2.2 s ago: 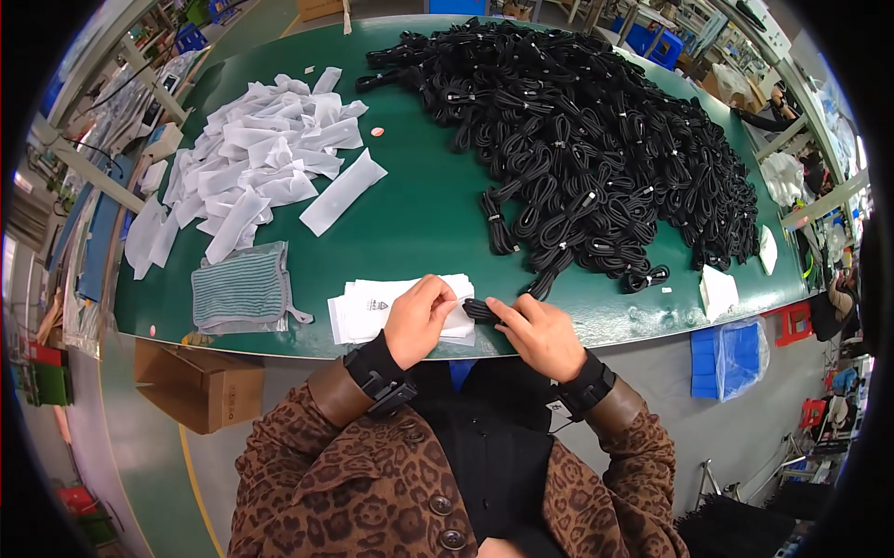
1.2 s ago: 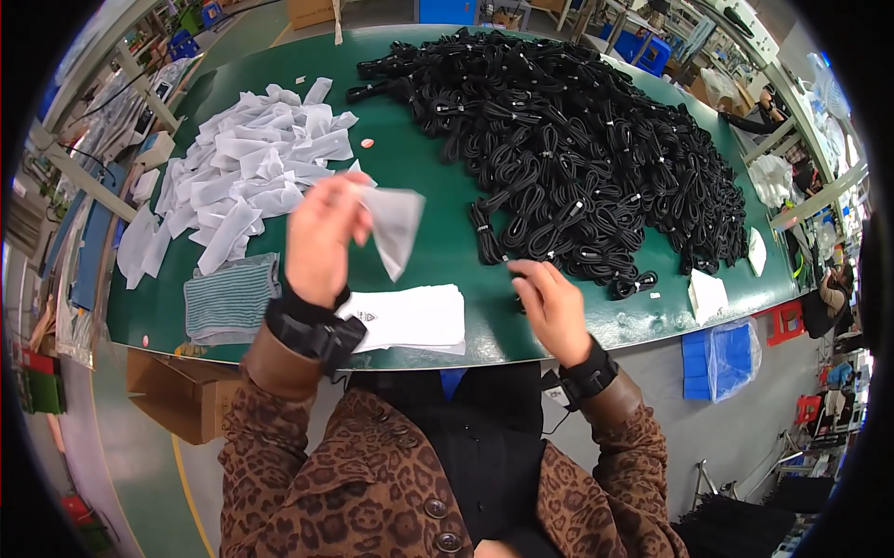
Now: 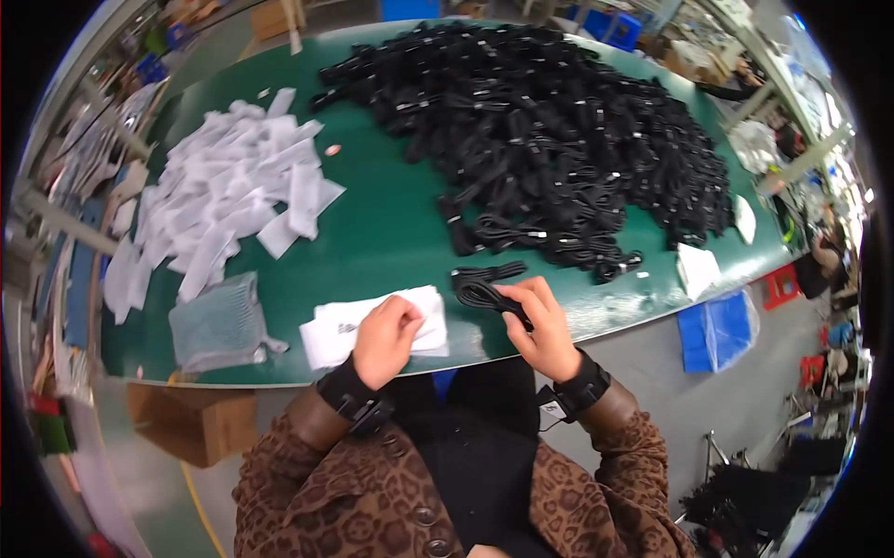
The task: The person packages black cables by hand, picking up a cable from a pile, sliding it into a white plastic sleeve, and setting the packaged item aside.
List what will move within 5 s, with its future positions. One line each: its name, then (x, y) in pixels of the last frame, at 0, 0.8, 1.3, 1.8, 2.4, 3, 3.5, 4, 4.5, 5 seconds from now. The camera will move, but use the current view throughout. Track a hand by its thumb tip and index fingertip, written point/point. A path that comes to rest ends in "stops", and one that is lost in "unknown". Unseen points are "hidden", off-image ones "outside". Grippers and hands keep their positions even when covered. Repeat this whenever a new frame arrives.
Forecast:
coiled black cable: (492, 297) (468, 324) (442, 299) hidden hidden hidden hidden hidden hidden hidden
white plastic sleeve: (377, 318) (373, 308) (391, 317) (296, 232) stops
coiled black cable: (489, 271) (489, 271) (489, 271) (482, 275) (470, 311) (478, 337) (498, 306) (461, 331) (465, 322) hidden
white plastic sleeve: hidden hidden hidden hidden (367, 322) (377, 317) (372, 318) (375, 319) (388, 306) (407, 274)
left hand: (417, 323)/(409, 320) (425, 336)/(423, 331) (413, 301)/(407, 299) (285, 228)/(278, 212) (422, 325)/(417, 320) (424, 325)/(417, 322) (416, 322)/(411, 319) (418, 322)/(413, 319) (426, 322)/(422, 319) (376, 248)/(385, 244)
right hand: (506, 318)/(499, 290) (468, 326)/(461, 303) (460, 316)/(457, 283) (509, 283)/(502, 260) (490, 328)/(485, 302) (490, 342)/(479, 316) (496, 310)/(482, 294) (477, 346)/(459, 313) (461, 333)/(452, 305) (452, 305)/(445, 281)

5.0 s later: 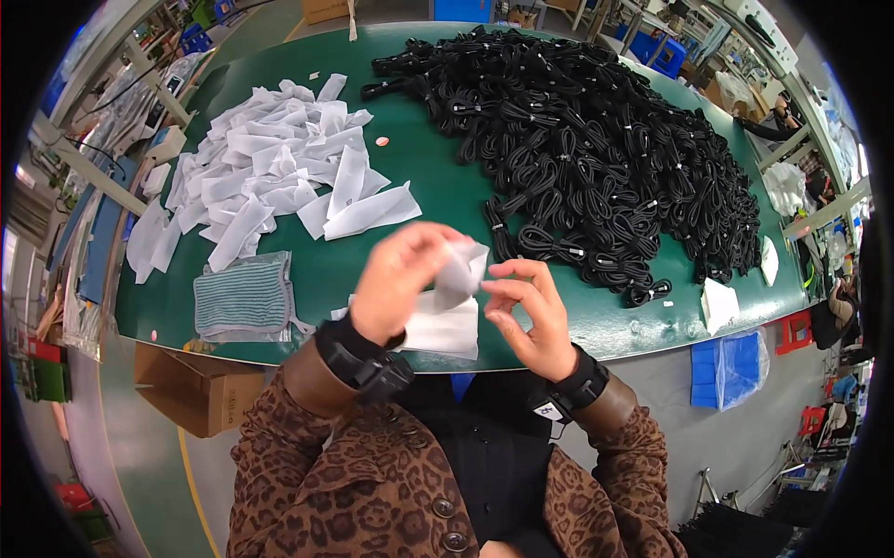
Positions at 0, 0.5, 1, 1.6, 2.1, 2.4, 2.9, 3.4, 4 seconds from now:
white plastic sleeve: (458, 272) (334, 215) (334, 215) (334, 215) (334, 215) hidden hidden hidden hidden
coiled black cable: (553, 244) (550, 259) (513, 314) (507, 336) (480, 287) hidden hidden hidden hidden
white plastic sleeve: hidden hidden (407, 313) (427, 311) (455, 301) (409, 232) (331, 204) hidden hidden
coiled black cable: (499, 230) (499, 230) (499, 230) (499, 230) (499, 230) (499, 230) (503, 283) (514, 289) (532, 285)
left hand: (432, 242)/(440, 239) (436, 316)/(439, 297) (461, 331)/(455, 322) (468, 338)/(468, 332) (456, 282)/(452, 282) (365, 206)/(373, 208) (303, 201)/(296, 188) (350, 237)/(375, 215) (308, 202)/(326, 179)
right hand: (496, 309)/(495, 284) (564, 272)/(572, 257) (524, 334)/(534, 309) (504, 354)/(502, 326) (502, 307)/(496, 280) (492, 287)/(485, 255) (518, 299)/(526, 286) (538, 312)/(532, 283) (547, 315)/(541, 278)

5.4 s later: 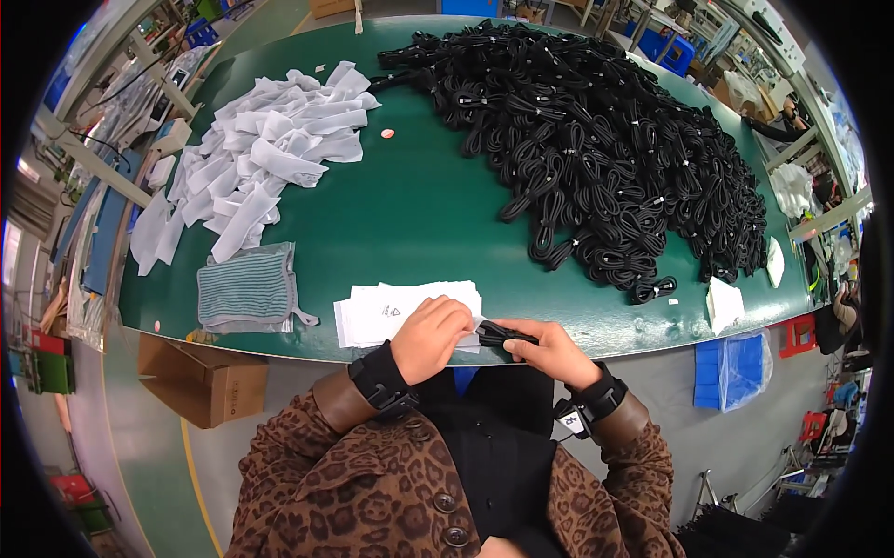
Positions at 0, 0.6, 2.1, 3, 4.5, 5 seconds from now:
white plastic sleeve: (419, 310) (452, 320) (327, 198) stops
coiled black cable: (564, 251) (564, 251) (536, 284) (511, 340) hidden hidden
white plastic sleeve: hidden hidden (400, 309) (422, 305) (369, 212) (369, 212)
coiled black cable: hidden hidden (573, 261) (573, 261) (569, 262) (509, 309)
left hand: (461, 330)/(464, 327) (458, 308)/(456, 301) (469, 328)/(466, 321) (460, 324)/(462, 320) (463, 317)/(464, 305) (463, 315)/(457, 311)
right hand: (504, 352)/(490, 320) (505, 335)/(486, 321) (545, 308)/(557, 304) (532, 335)/(525, 330) (568, 285)/(574, 276) (533, 333)/(520, 297)

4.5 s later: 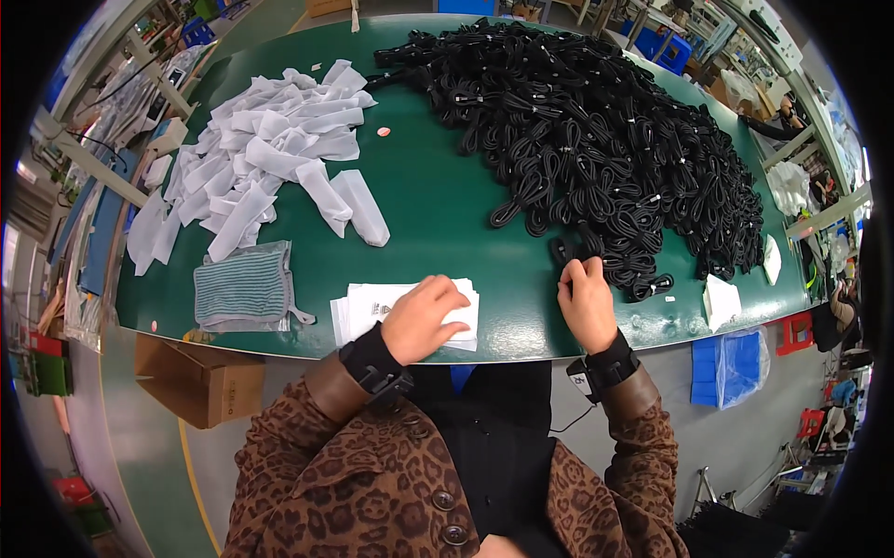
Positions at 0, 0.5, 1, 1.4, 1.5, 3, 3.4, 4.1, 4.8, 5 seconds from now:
coiled black cable: (564, 259) (504, 307) (508, 328) (492, 309) (497, 306) hidden hidden hidden hidden hidden
white plastic sleeve: (398, 307) (406, 306) (422, 298) (453, 305) (454, 303) (342, 174) (342, 174) (342, 174) hidden hidden
coiled black cable: hidden hidden hidden hidden hidden (514, 292) (494, 324) (505, 312) hidden hidden
white plastic sleeve: hidden hidden hidden hidden hidden (398, 305) (405, 307) (456, 311) (369, 179) (393, 164)
left hand: (458, 315)/(459, 303) (458, 313)/(452, 309) (467, 323)/(466, 318) (463, 299)/(458, 291) (463, 298)/(459, 290) (463, 328)/(461, 317) (451, 314)/(449, 307) (461, 304)/(457, 297) (396, 251)/(409, 201) (386, 253)/(409, 217)
right hand: (563, 282)/(569, 273) (529, 331)/(515, 295) (505, 340)/(494, 311) (500, 325)/(492, 309) (498, 323)/(489, 309) (529, 318)/(527, 284) (523, 345)/(507, 318) (501, 323)/(493, 298) (542, 220)/(521, 188) (540, 224)/(524, 198)

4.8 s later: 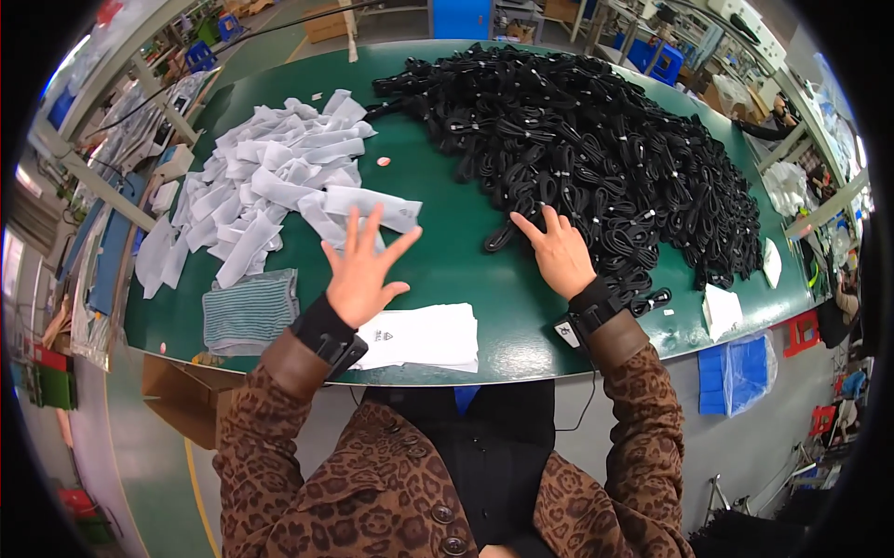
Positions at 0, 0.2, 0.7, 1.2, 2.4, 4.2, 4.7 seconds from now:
white plastic sleeve: (321, 220) (321, 220) (315, 190) hidden hidden hidden hidden
white plastic sleeve: (373, 208) (395, 193) (395, 193) (399, 184) hidden hidden hidden
coiled black cable: (506, 233) (516, 244) (526, 260) (521, 266) (516, 311) hidden hidden
white plastic sleeve: hidden hidden hidden hidden (409, 328) (350, 215) (337, 214)
left hand: (400, 277)/(412, 229) (391, 278)/(412, 243) (373, 222)/(387, 197) (388, 215)/(402, 184) (464, 342)/(460, 336) (354, 206)/(348, 193) (461, 341)/(459, 333)
right hand: (541, 243)/(520, 212) (539, 246)/(523, 222) (543, 253)/(530, 235) (534, 266)/(531, 247) (525, 326)/(526, 302) (545, 259)/(549, 243) (550, 293)/(548, 282)

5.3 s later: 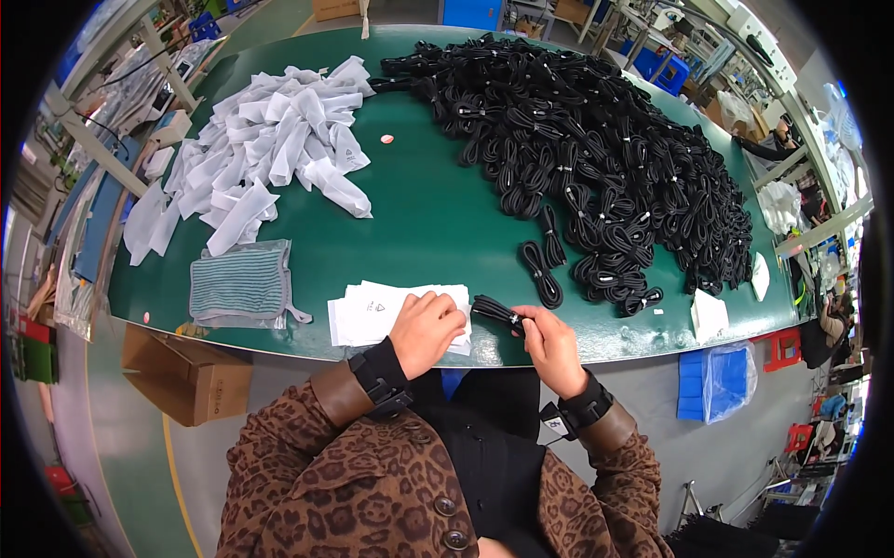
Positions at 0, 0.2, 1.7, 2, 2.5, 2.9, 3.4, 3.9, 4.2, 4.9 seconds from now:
white plastic sleeve: (400, 306) (399, 307) (340, 187) (323, 230) stops
coiled black cable: (541, 273) (541, 273) (542, 270) (527, 280) (490, 322) (498, 327) (493, 299) hidden hidden hidden
white plastic sleeve: hidden hidden (407, 308) (407, 308) (404, 309) (431, 317) (441, 309) (454, 284) (347, 202) (317, 194)
coiled black cable: (550, 237) (550, 237) (550, 237) (550, 237) (550, 237) (550, 237) (550, 237) (550, 237) (553, 234) (516, 281)
left hand: (461, 326)/(455, 321) (454, 321)/(450, 316) (390, 248)/(389, 228) (458, 323)/(458, 312) (452, 315)/(448, 311) (463, 320)/(463, 315) (451, 282)/(447, 282) (441, 264)/(440, 267) (317, 176)/(325, 172) (460, 324)/(457, 315)
right hand: (524, 322)/(517, 314) (521, 327)/(514, 316) (546, 295)/(553, 269) (534, 302)/(542, 276) (507, 338)/(505, 312) (502, 325)/(491, 307) (505, 302)/(491, 289) (477, 317)/(472, 291) (541, 263)/(549, 231) (545, 316)/(542, 274)

